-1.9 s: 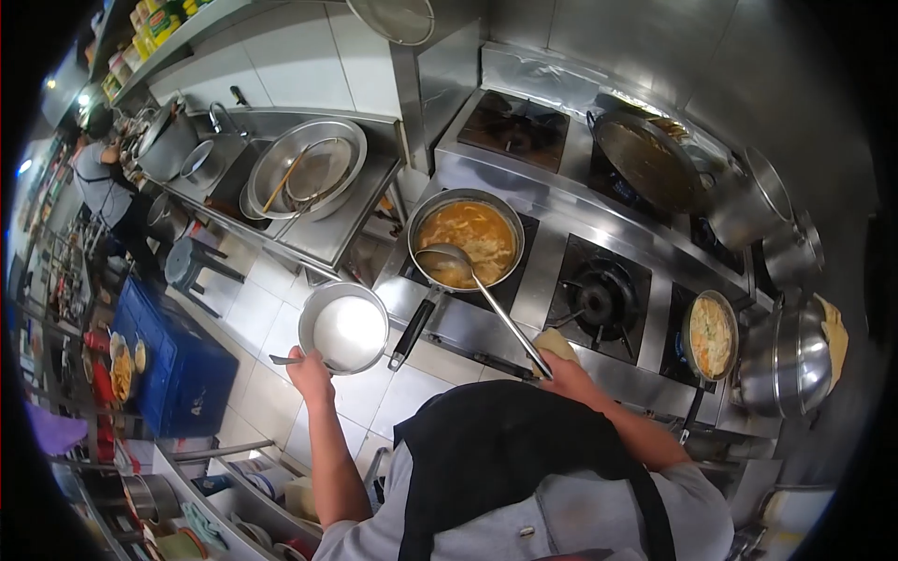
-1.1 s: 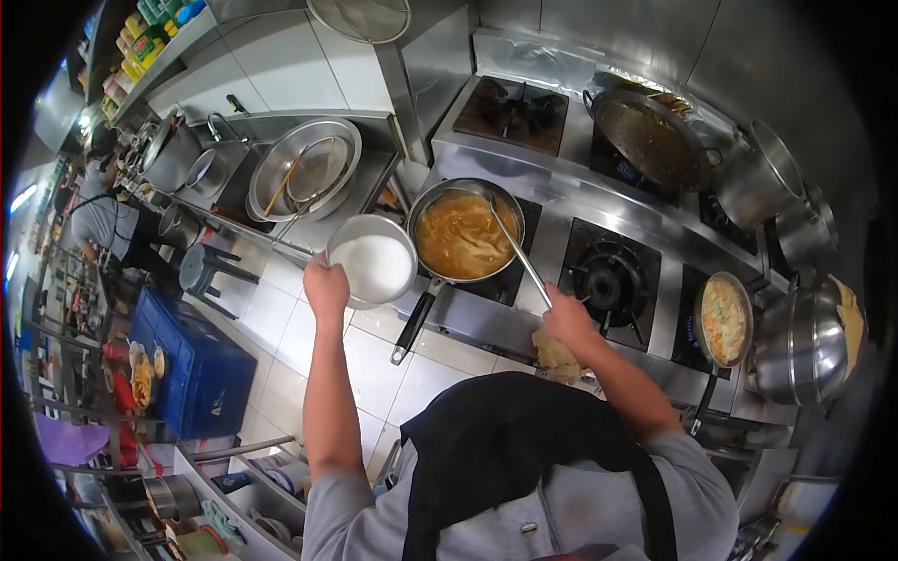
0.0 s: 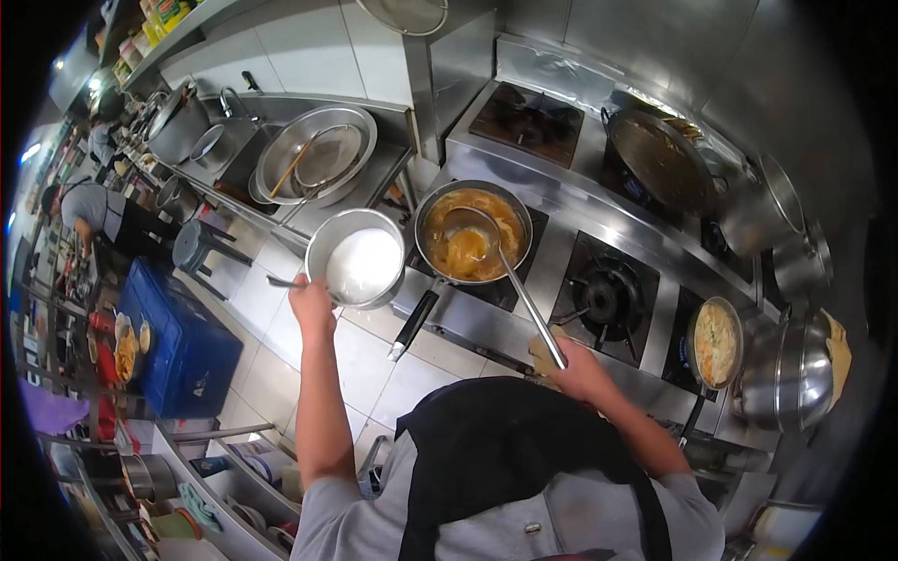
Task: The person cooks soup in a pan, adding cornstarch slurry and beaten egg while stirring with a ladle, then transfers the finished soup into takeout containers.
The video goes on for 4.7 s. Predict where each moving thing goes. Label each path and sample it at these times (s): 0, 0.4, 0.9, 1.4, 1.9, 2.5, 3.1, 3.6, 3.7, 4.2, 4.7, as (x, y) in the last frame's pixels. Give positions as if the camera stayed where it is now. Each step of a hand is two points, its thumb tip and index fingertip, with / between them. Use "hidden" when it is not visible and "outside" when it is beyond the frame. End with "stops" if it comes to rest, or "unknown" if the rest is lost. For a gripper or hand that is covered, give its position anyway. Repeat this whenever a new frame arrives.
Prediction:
long steel ladle with wooden handle: (515, 282) (494, 288) (519, 257) (500, 291) (522, 290) (506, 278) (528, 263) (532, 276) (522, 283) (518, 281) (538, 255)
metal pot of white slurry with spoon: (355, 258) (322, 340) (336, 367) (343, 356) (345, 352) (349, 352) (287, 475) outside outside outside hidden
left hand: (323, 280)/(318, 277) (303, 363)/(297, 369) (319, 388)/(318, 389) (327, 376)/(325, 374) (327, 371)/(320, 372) (329, 374)/(324, 375) (298, 497)/(292, 494) outside outside (297, 559)/(298, 553) (404, 318)/(414, 328)
right hand: (552, 369)/(550, 358) (535, 364)/(534, 336) (548, 323)/(551, 295) (530, 338)/(517, 325) (550, 372)/(541, 353) (544, 351)/(542, 327) (546, 314)/(544, 286) (540, 313)/(533, 301) (537, 319)/(523, 307) (547, 345)/(538, 328) (565, 313)/(566, 289)

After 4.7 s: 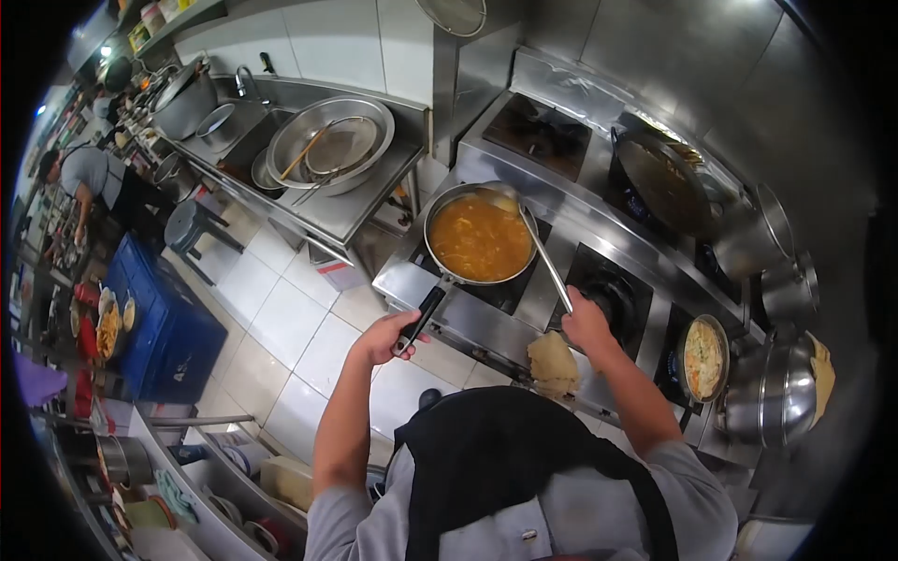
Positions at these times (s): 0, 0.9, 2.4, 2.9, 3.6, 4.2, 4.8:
long steel ladle with wooden handle: (546, 259) (517, 295) (519, 297) (514, 290) (542, 281) (441, 347) (498, 316)
soup pan with black handle: (481, 234) (455, 234) (476, 236) stops
left hand: (413, 311)/(420, 322) (358, 411)/(351, 420) (429, 316)/(437, 333) (392, 339)/(401, 355) (339, 490)/(345, 499) outside outside
right hand: (569, 317)/(571, 295) (530, 372)/(523, 353) (524, 352)/(526, 329) (529, 352)/(522, 334) (553, 329)/(551, 302) (464, 366)/(470, 363) (499, 363)/(498, 346)

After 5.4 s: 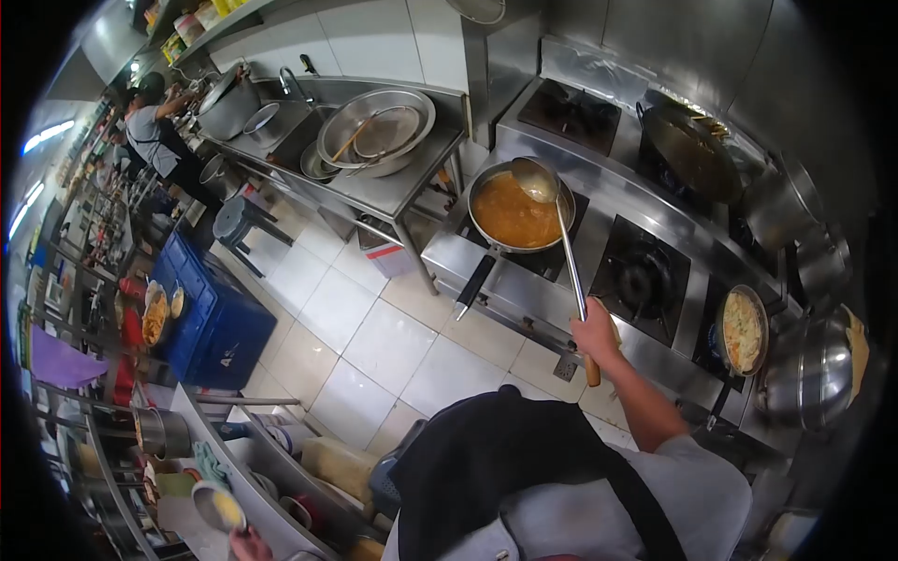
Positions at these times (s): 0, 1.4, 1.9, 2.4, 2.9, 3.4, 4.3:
long steel ladle with wooden handle: (571, 262) (568, 235) (580, 233) (591, 235) (602, 235) (592, 223) (605, 229)
small steel bowl for beaten egg: (219, 506) (423, 198) (474, 174) (516, 170) (526, 146) (483, 145) (536, 130)
left hand: (230, 523)/(232, 518) (401, 209)/(406, 212) (451, 184)/(455, 190) (496, 177)/(495, 185) (509, 151)/(506, 158) (466, 154)/(460, 162) (521, 143)/(511, 145)
right hand: (576, 321)/(582, 319) (576, 305)/(582, 302) (579, 306)/(586, 304) (586, 306)/(590, 303) (592, 304)/(597, 304) (587, 292)/(594, 295) (594, 299)/(602, 303)

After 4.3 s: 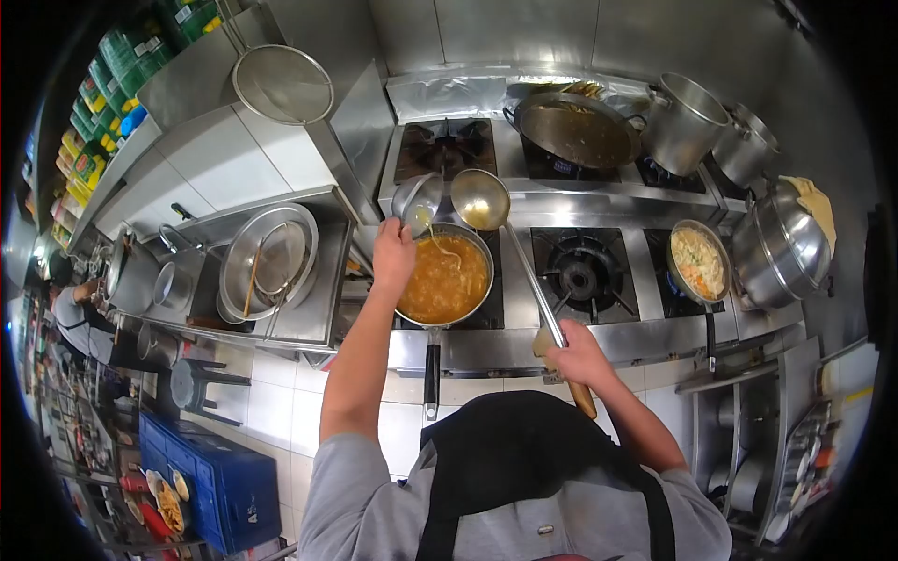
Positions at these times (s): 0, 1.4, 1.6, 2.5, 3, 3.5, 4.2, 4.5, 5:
long steel ladle with wooden handle: (528, 273) (493, 290) (489, 289) (507, 303) (437, 283) (454, 340) (480, 321) (516, 316) (514, 313)
small steel bowl for chopped greens: hidden hidden hidden outside outside outside outside (339, 351) (398, 268)
left hand: (408, 227)/(399, 232) (340, 468)/(335, 447) (363, 485)/(361, 469) (344, 497)/(349, 495) outside outside outside (341, 383)/(339, 382) (405, 302)/(406, 300)
right hand: (548, 347)/(558, 344) (523, 348)/(529, 345) (521, 348)/(528, 343) (525, 351)/(524, 343) (494, 368)/(496, 358) (462, 360)/(468, 365) (514, 383)/(514, 377) (555, 370)/(554, 363) (547, 381)/(548, 373)

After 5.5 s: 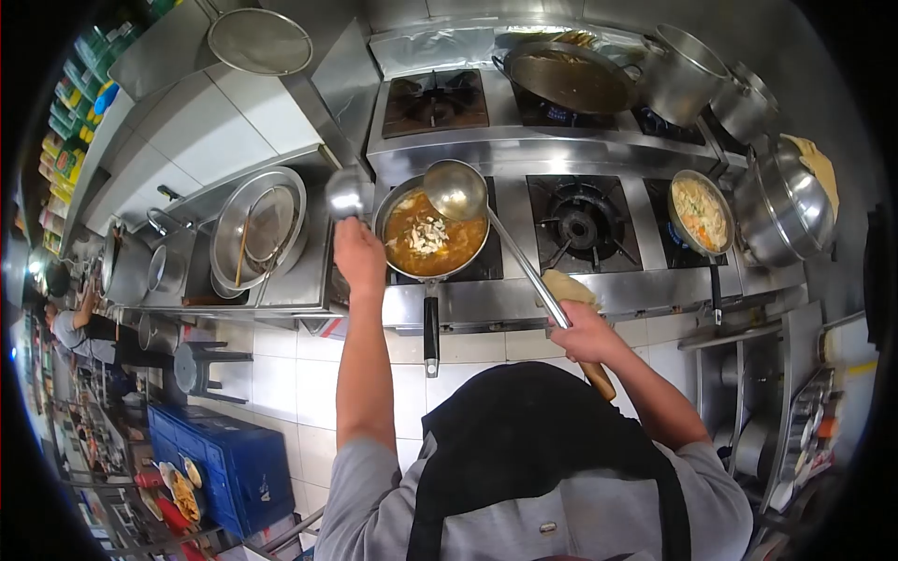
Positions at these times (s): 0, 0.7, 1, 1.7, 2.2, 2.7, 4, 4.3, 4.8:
long steel ladle with wooden handle: (519, 262) (515, 264) (458, 223) (440, 277) (505, 261) (495, 233) (483, 252) (474, 261) (480, 257)
small steel bowl for chopped greens: (349, 195) (328, 380) outside hidden hidden hidden hidden hidden hidden
stove burner knob: hidden hidden (443, 347) hidden hidden hidden (430, 328) stops
left hand: (365, 228)/(364, 230) (331, 413)/(336, 416) outside outside (464, 425)/(461, 426) (421, 322)/(441, 329) (440, 332)/(429, 328) stops
right hand: (555, 334)/(557, 327) (542, 306)/(541, 309) (489, 258)/(496, 259) (472, 314)/(478, 315) (544, 316)/(545, 307) (538, 280)/(540, 270) (532, 320)/(534, 313) (517, 318)/(519, 311) (523, 309)/(525, 301)

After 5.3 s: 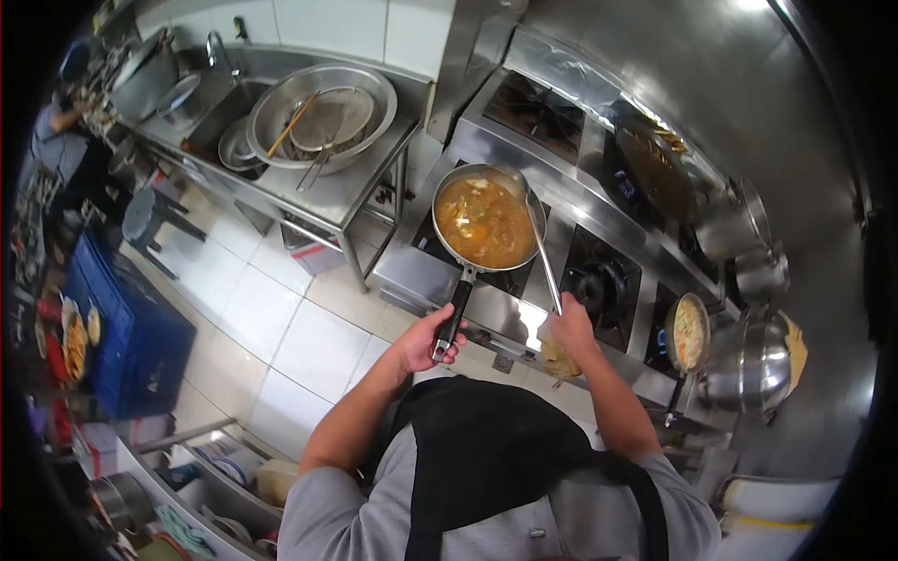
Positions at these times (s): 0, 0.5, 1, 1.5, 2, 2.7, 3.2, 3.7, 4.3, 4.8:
long steel ladle with wooden handle: (542, 252) (543, 294) (562, 263) (532, 245) (560, 262) (559, 252) (543, 285) (551, 285) (559, 262) (544, 302)
right hand: (557, 314)/(564, 308) (552, 354)/(551, 353) (577, 335)/(581, 325) (575, 302)/(574, 291) (625, 304)/(620, 292) (581, 315)/(584, 307) (554, 333)/(553, 334) (560, 361)/(563, 356) (578, 322)/(582, 312) (557, 381)/(559, 376)

